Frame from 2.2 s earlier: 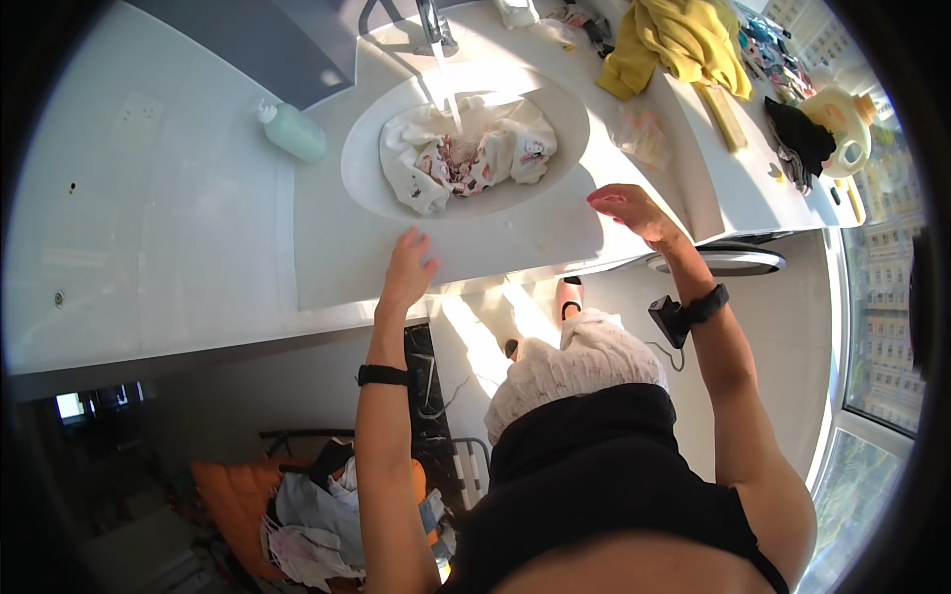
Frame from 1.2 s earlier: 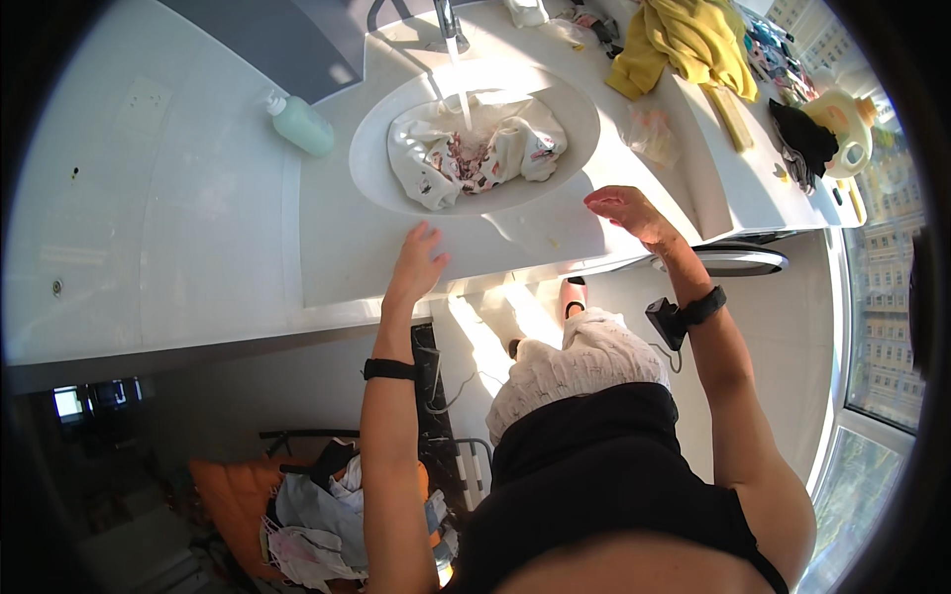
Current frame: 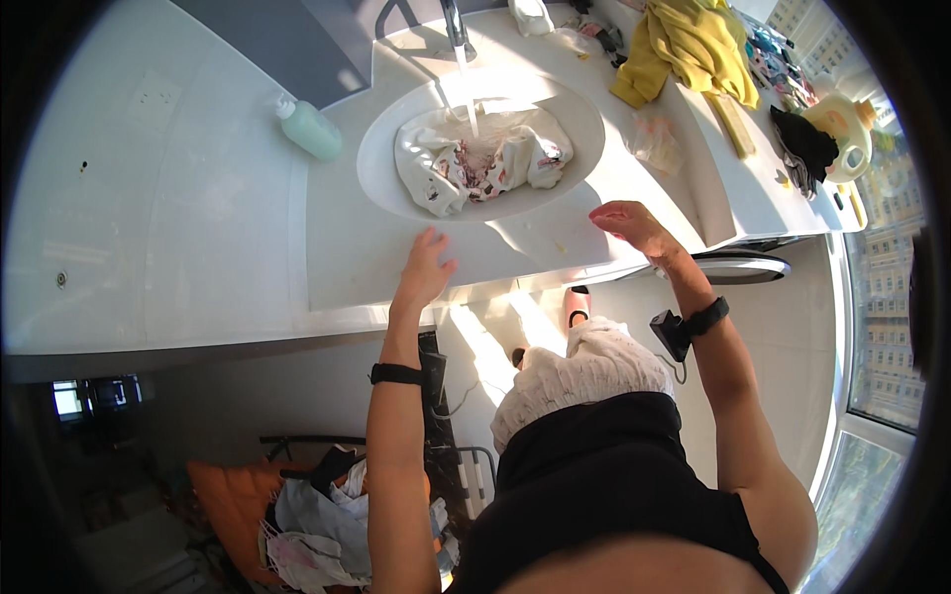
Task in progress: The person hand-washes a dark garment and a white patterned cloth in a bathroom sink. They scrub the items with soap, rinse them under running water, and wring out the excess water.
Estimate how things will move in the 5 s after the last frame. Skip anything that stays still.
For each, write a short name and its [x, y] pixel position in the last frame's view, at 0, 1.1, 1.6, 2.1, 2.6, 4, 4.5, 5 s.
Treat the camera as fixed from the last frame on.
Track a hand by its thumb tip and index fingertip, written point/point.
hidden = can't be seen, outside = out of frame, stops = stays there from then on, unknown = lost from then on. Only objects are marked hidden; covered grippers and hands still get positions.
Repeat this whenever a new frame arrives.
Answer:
left hand: [454, 264]/[445, 237] [451, 272]/[443, 247] [431, 221]/[429, 215] [445, 212]/[449, 183] [487, 157]/[476, 138] [456, 208]/[450, 200] [477, 220]/[462, 224] [483, 223]/[465, 225]
right hand: [599, 222]/[595, 220] [545, 21]/[540, 25] [512, 40]/[508, 46] [541, 187]/[526, 152] [496, 148]/[494, 124] [522, 114]/[527, 114] [503, 70]/[498, 70] [488, 51]/[483, 52]

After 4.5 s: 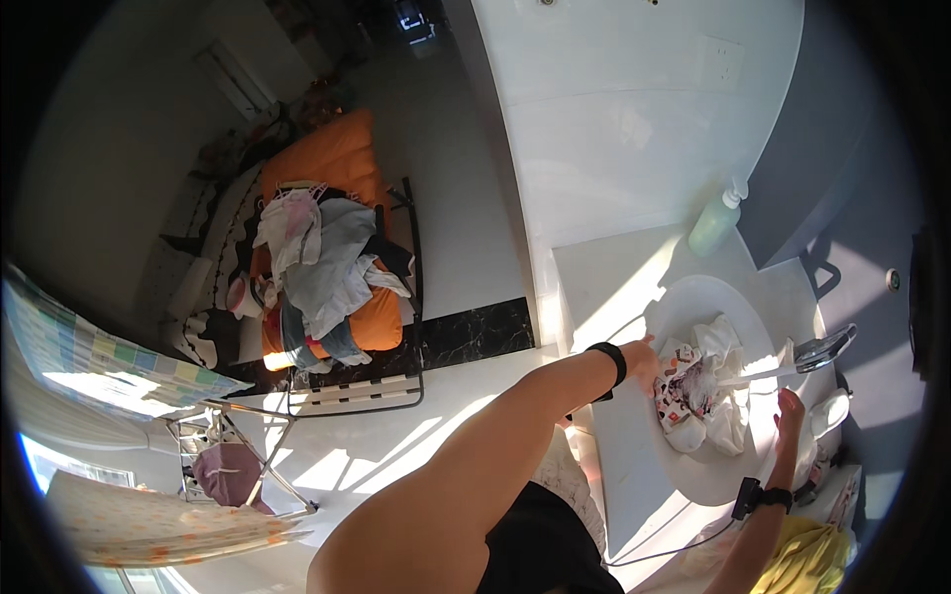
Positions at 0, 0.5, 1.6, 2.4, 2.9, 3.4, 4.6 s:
left hand: [649, 397]/[645, 381] [647, 403]/[645, 384] [635, 401]/[634, 387] [698, 369]/[703, 358] [687, 378]/[728, 360] [703, 365]/[716, 363] [682, 397]/[716, 369]
right hand: [782, 399]/[782, 393] [799, 379]/[798, 373] [802, 359]/[797, 354] [795, 336]/[791, 333] [703, 396]/[726, 394] [705, 391]/[719, 385] [690, 391]/[717, 384]

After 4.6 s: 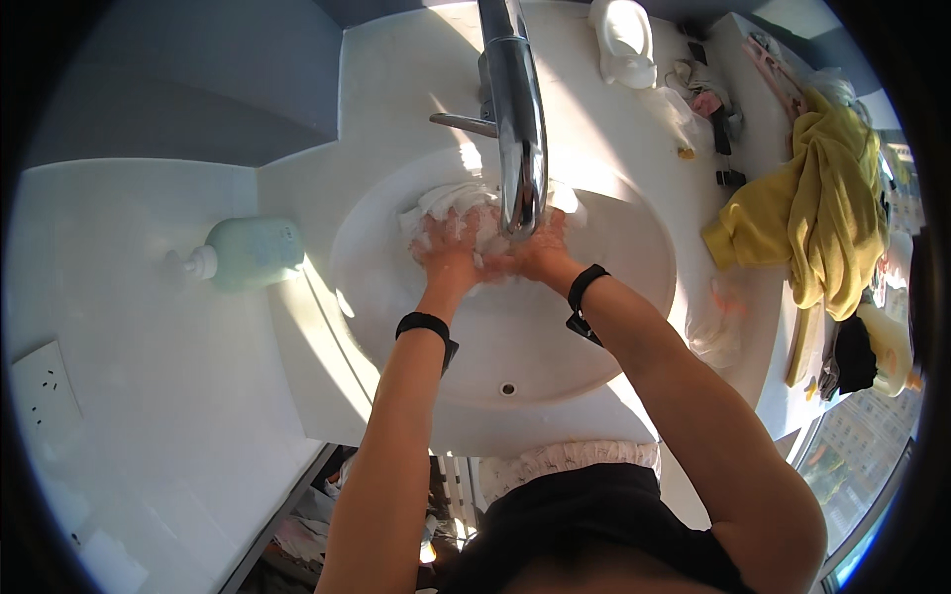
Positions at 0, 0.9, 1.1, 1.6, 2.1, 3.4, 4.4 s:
white cartoon-print shirt: [487, 230] [543, 388] [608, 467] [565, 407] [494, 356] [486, 367] [484, 342]
left hand: [498, 273]/[474, 209] [369, 296]/[339, 265] [324, 335]/[277, 277] [400, 334]/[376, 290] [425, 296]/[431, 268] [447, 401]/[439, 411] [481, 393]/[480, 403]
right hand: [493, 265]/[496, 210] [654, 246]/[617, 235] [764, 288]/[756, 243] [677, 265]/[622, 265] [562, 277]/[551, 244] [495, 324]/[505, 317] [481, 330]/[487, 324]

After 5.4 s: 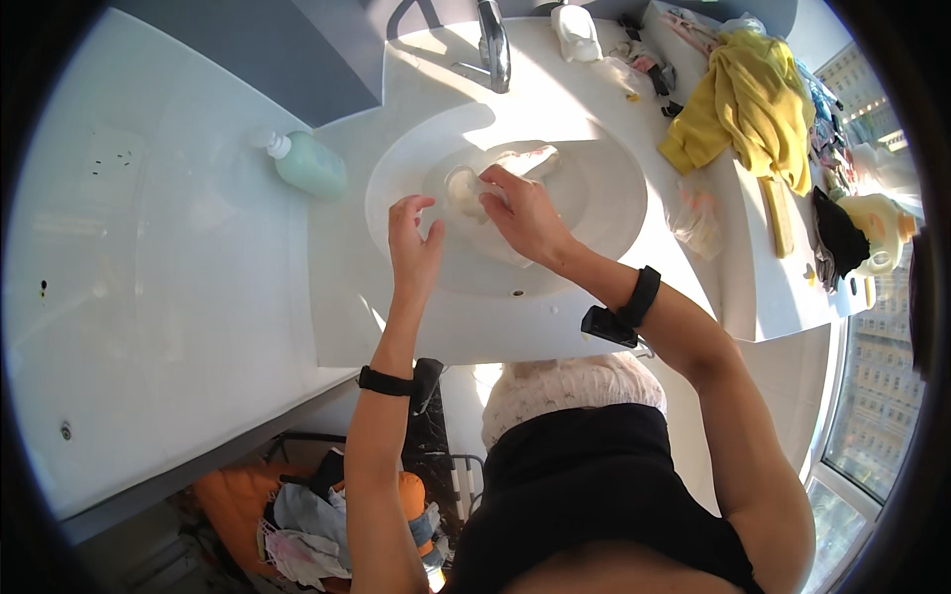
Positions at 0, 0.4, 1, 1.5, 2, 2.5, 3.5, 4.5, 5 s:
white cartoon-print shirt: [483, 189] [475, 199] [445, 243] [459, 235] [456, 234] [476, 236] [445, 238] [456, 265] [447, 207]
yellow soap bar: hidden hidden hidden hidden hidden [763, 166] [596, 176] [422, 201] [406, 231]
left hand: [451, 221]/[450, 203] [437, 169]/[463, 161] [386, 217]/[411, 196] [414, 213]/[423, 189] [384, 214]/[416, 197] [430, 197]/[440, 180] [402, 199]/[426, 171] [407, 213]/[437, 185] [415, 207]/[436, 181]
right hand: [494, 200]/[489, 188] [472, 262]/[449, 243] [529, 259]/[512, 242] [754, 231]/[748, 219] [756, 142]/[749, 131] [767, 167]/[769, 162] [595, 181]/[580, 140] [429, 207]/[426, 195] [417, 217]/[415, 205]

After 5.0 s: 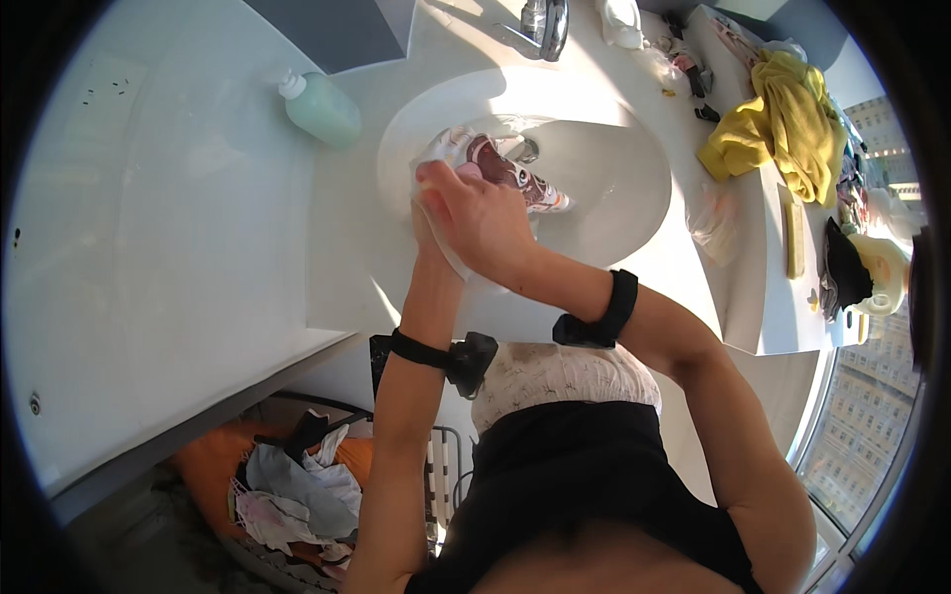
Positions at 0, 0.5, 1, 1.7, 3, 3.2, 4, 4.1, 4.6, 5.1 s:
white cartoon-print shirt: [478, 171] [472, 166] [480, 194] [474, 188] [481, 154] [473, 171] [511, 231] [501, 183] [512, 169] [516, 197]
yellow soap bar: [429, 190] hidden hidden hidden [448, 211] [457, 210] hidden hidden hidden hidden
left hand: [442, 165]/[470, 141] [429, 156]/[462, 137] [434, 154]/[469, 129] [428, 157]/[458, 131] [429, 132]/[459, 114] [444, 154]/[478, 137] [465, 174]/[500, 155] [457, 176]/[495, 153] [448, 160]/[496, 140] [457, 151]/[514, 140]
right hand: [444, 177]/[443, 164] [441, 170]/[438, 158] [454, 147]/[451, 122] [462, 153]/[458, 132] [449, 231]/[456, 225] [439, 239]/[462, 217] [455, 175]/[481, 166] [446, 185]/[472, 174] [451, 160]/[476, 158] [509, 77]/[528, 90]

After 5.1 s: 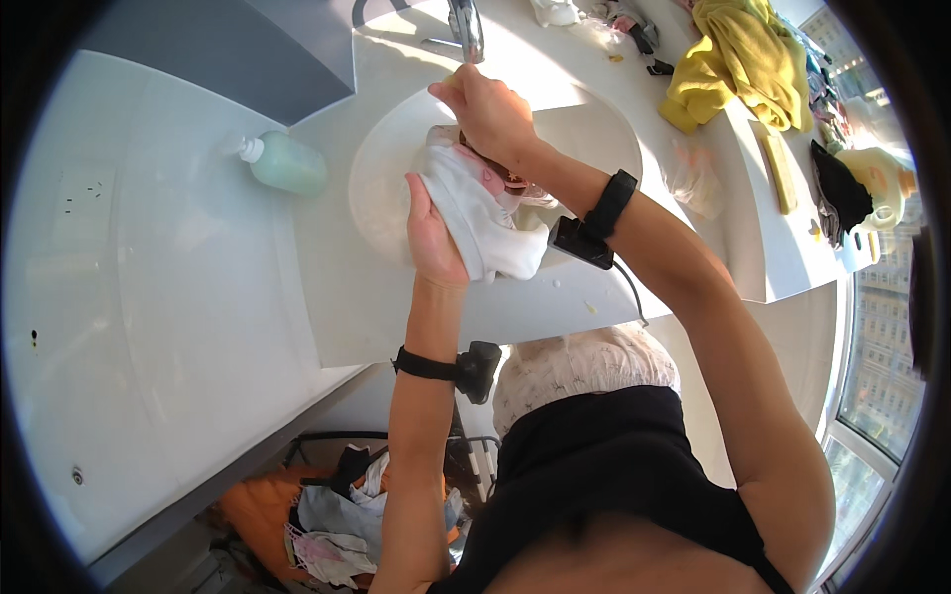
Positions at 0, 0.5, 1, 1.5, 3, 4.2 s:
white cartoon-print shirt: [475, 205] [493, 232] [487, 221] [487, 213] [452, 194] [495, 167]
yellow soap bar: hidden [429, 155] hidden hidden [463, 296] hidden
left hand: [408, 176]/[460, 150] [430, 176]/[474, 149] [403, 171]/[452, 148] [410, 175]/[464, 149] [410, 161]/[435, 137] [429, 166]/[476, 140]
right hand: [437, 92]/[462, 97] [440, 157]/[461, 152] [422, 154]/[443, 148] [440, 145]/[456, 143] [474, 317]/[464, 294] [439, 187]/[468, 180]

